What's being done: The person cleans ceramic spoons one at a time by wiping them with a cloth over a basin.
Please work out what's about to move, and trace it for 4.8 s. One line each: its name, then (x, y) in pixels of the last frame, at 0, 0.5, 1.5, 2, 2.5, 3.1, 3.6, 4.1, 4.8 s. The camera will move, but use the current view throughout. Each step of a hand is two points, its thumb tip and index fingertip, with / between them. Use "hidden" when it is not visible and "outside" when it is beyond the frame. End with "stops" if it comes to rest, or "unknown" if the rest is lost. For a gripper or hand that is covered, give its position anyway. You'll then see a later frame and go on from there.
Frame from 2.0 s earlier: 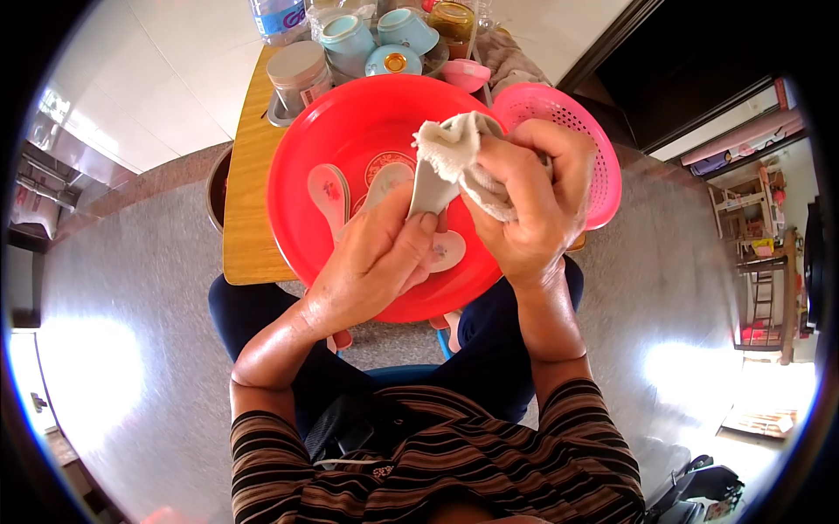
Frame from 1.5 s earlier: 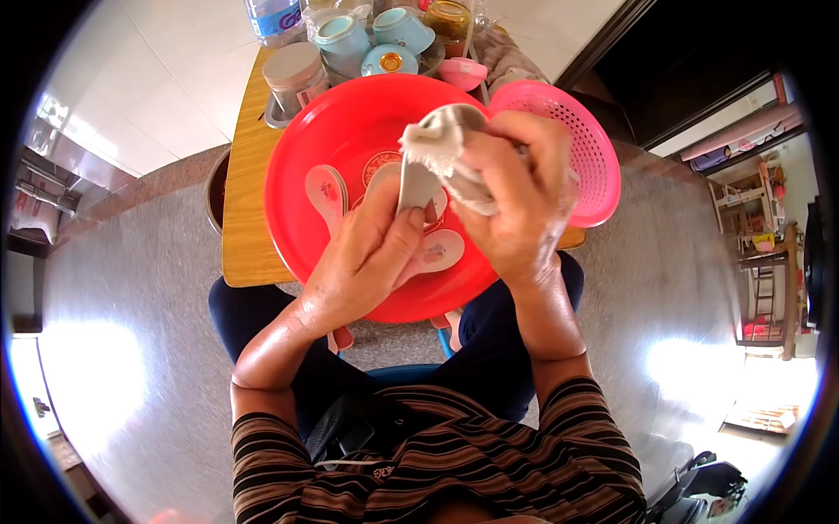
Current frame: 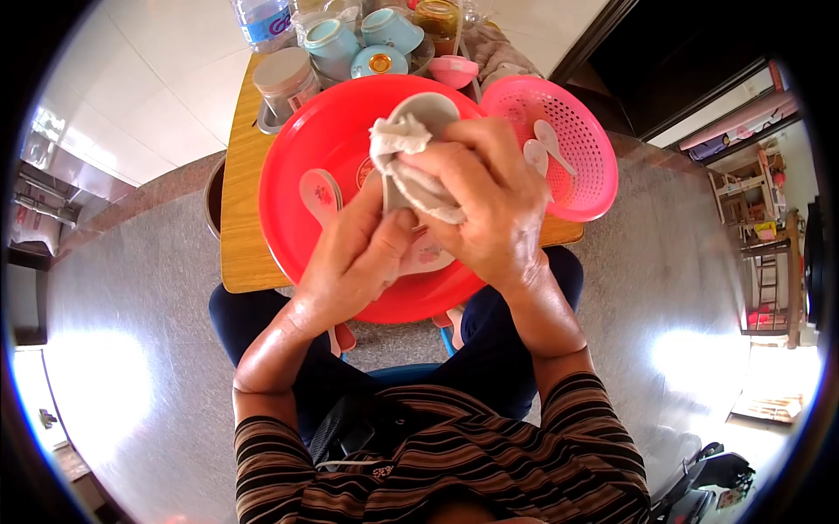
white cloth: (409, 157) (403, 160) (450, 105) (461, 270) (393, 179) (415, 222) (436, 111) (432, 145) (405, 158)
white ceramic spoon: (409, 157) (404, 164) (447, 203) (443, 209) (440, 213) (478, 234) (387, 167) (417, 185) (400, 178)
left hand: (402, 203)/(419, 197) (405, 208)/(423, 202) (423, 236)/(427, 280) (416, 251)/(417, 257) (414, 232)/(426, 239) (424, 248)/(431, 244) (375, 203)/(397, 248) (416, 216)/(425, 248) (410, 210)/(416, 245)
right hand: (403, 178)/(416, 152) (405, 178)/(412, 151) (499, 138)/(402, 156) (547, 250)/(417, 178) (491, 277)/(406, 143) (535, 285)/(410, 162) (397, 224)/(418, 133) (428, 166)/(439, 130) (415, 171)/(424, 140)

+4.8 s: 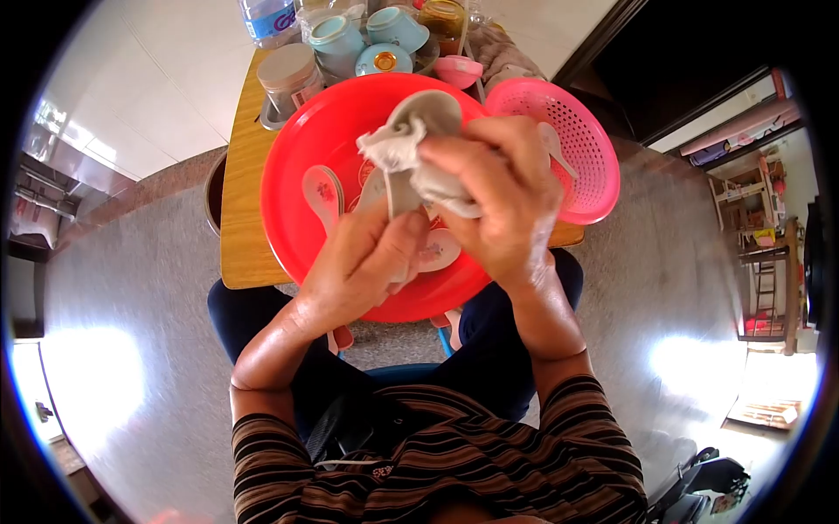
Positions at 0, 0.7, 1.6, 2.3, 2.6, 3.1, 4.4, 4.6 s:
white cloth: (413, 157) (477, 130) (410, 136) (405, 132) (376, 146) (406, 135) (429, 117) (380, 156)
white ceramic spoon: (406, 177) (413, 169) (415, 211) (419, 206) (393, 210) (421, 206) (409, 174) (404, 139)
left hand: (417, 210)/(420, 245) (421, 208)/(418, 221) (436, 242)/(411, 205) (429, 238)/(410, 216) (425, 224)/(408, 207) (428, 241)/(411, 216) (372, 186)/(405, 242) (354, 172)/(396, 240)
right hand: (422, 170)/(433, 139) (475, 153)/(491, 123) (436, 158)/(444, 135) (438, 154)/(433, 132) (420, 163)/(406, 139) (443, 155)/(430, 136) (446, 173)/(451, 121) (409, 183)/(402, 156)

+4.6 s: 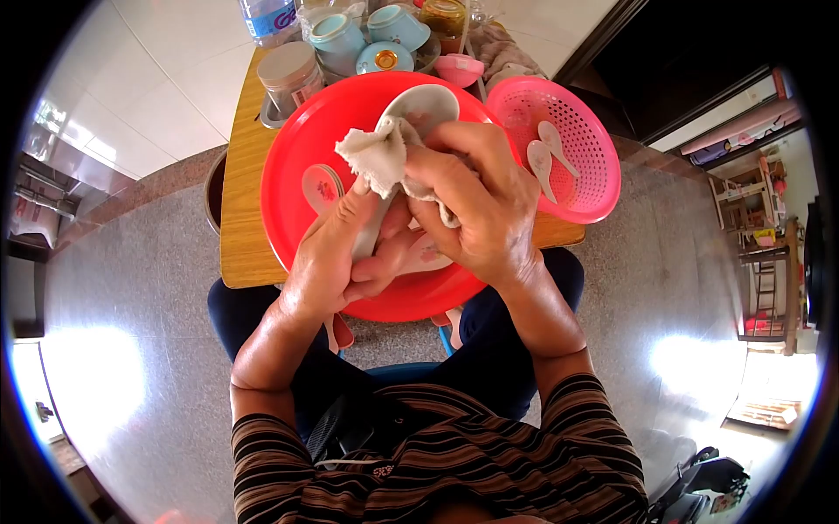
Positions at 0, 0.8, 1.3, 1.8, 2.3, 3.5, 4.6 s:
white cloth: (383, 155) (415, 165) (441, 160) (457, 118) (589, 194) (429, 119) (444, 149)
white ceramic spoon: (406, 138) (415, 130) (409, 145) (466, 154) (572, 149) (551, 174) (551, 174)
white ceramic spoon: (321, 190) (321, 190) (321, 190) (321, 190) (321, 190) (390, 175) (389, 202)
left hand: (356, 170)/(398, 240) (374, 173)/(398, 231) (373, 173)/(397, 235) (380, 184)/(395, 230) (372, 220)/(350, 199) (394, 200)/(368, 184) (364, 164)/(414, 226)
right hand: (412, 182)/(405, 154) (425, 176)/(429, 154) (422, 166)/(440, 146) (478, 133)/(454, 124) (580, 135)/(590, 125) (422, 150)/(436, 107) (447, 158)/(422, 111)

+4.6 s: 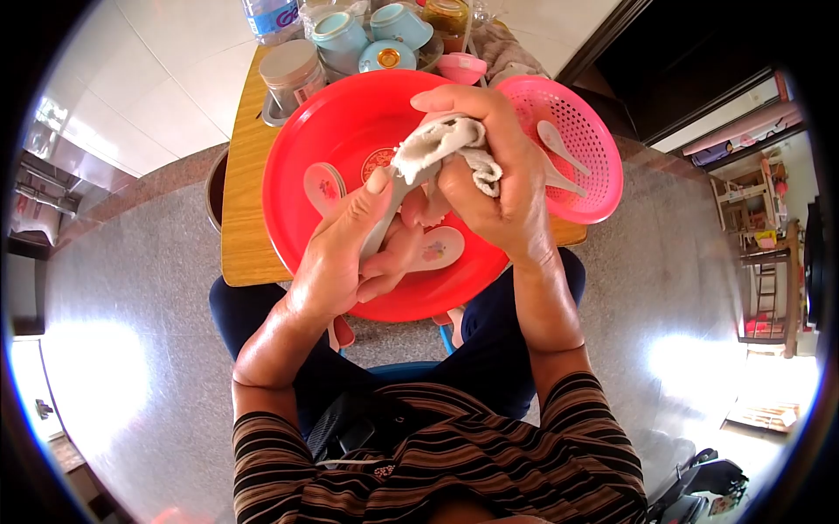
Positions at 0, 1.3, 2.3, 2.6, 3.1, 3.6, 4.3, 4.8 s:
white cloth: (446, 147) (376, 180) (395, 153) (389, 141) (418, 136) (453, 117) (460, 113) (396, 158)
white ceramic spoon: (391, 199) (395, 130) (410, 221) (391, 209) (427, 219) (423, 213) (436, 213) (419, 231)
left hand: (366, 161)/(416, 225) (349, 162)/(390, 200) (431, 242)/(425, 208) (424, 224)/(417, 181) (434, 251)/(419, 224) (438, 248)/(410, 223) (432, 243)/(411, 234) (430, 248)/(420, 212)
right hand: (449, 156)/(425, 109) (400, 173)/(404, 154) (423, 165)/(418, 151) (436, 146)/(421, 117) (457, 138)/(433, 127) (432, 154)/(420, 118) (450, 134)/(428, 108) (405, 169)/(416, 161)

